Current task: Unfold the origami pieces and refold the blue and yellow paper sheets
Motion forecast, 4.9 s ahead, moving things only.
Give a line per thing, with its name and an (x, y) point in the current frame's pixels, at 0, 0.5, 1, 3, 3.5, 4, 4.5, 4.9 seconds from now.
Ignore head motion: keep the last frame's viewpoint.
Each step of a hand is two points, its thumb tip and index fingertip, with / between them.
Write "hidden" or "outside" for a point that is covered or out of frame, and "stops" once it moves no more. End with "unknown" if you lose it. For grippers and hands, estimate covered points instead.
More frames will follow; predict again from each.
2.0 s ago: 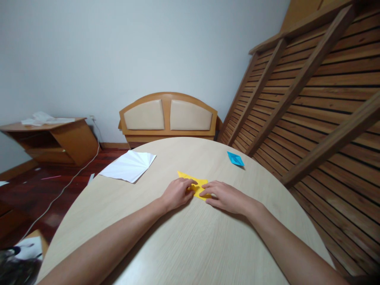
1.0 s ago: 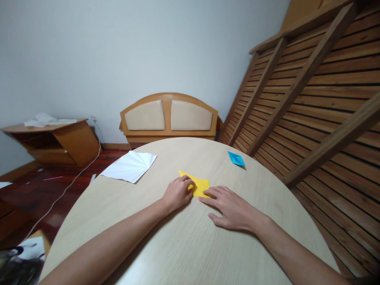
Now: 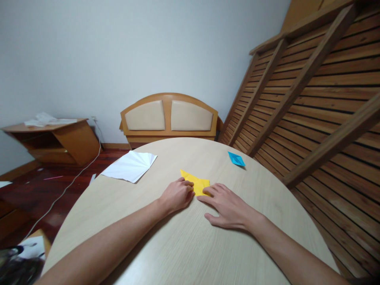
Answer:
left hand: (194, 193)/(194, 194) (193, 193)/(192, 194) (193, 194)/(193, 195) (194, 195)/(196, 188) (197, 203)/(196, 184) (198, 210)/(200, 188) (199, 215)/(203, 190) (200, 213)/(205, 192)
right hand: (206, 216)/(198, 201) (213, 219)/(209, 211) (219, 216)/(216, 213) unknown

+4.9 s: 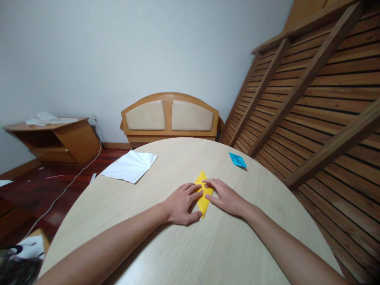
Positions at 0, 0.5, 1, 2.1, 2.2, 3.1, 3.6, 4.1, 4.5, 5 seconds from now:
left hand: (202, 216)/(207, 195) (202, 213)/(208, 196) (201, 206)/(208, 197) (200, 207)/(207, 196) (200, 207)/(208, 196) (200, 207)/(208, 196) (201, 208)/(208, 196) (201, 205)/(206, 187) (197, 194)/(198, 179) (195, 194)/(198, 181)
right hand: (207, 195)/(201, 183) (206, 194)/(209, 193) (204, 214)/(205, 193) (213, 186)/(212, 176) (212, 186)/(211, 176) (208, 198)/(210, 176) (205, 222)/(203, 182) (205, 195)/(202, 186) (203, 194)/(202, 189) (207, 196)/(203, 190)

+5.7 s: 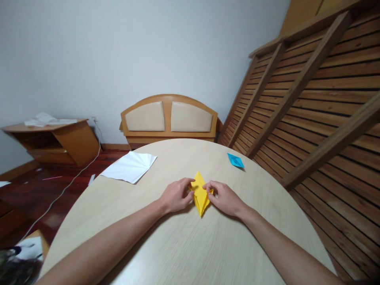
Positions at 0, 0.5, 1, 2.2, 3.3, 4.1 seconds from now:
left hand: (192, 193)/(196, 183) (189, 195)/(196, 185) (190, 194)/(195, 191) (188, 186)/(189, 184) (192, 183)/(192, 181) (192, 182)/(196, 184)
right hand: (210, 194)/(206, 194) (210, 189)/(210, 190) (210, 187)/(211, 188) (207, 182)/(205, 182) (202, 184)/(203, 188) (202, 184)/(204, 189)

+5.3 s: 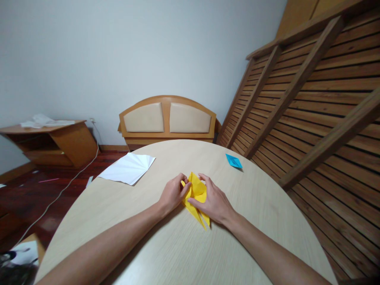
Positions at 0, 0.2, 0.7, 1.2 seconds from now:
right hand: (191, 200)/(198, 175) (192, 198)/(199, 173) (203, 193)/(198, 183) (202, 189)/(202, 191)

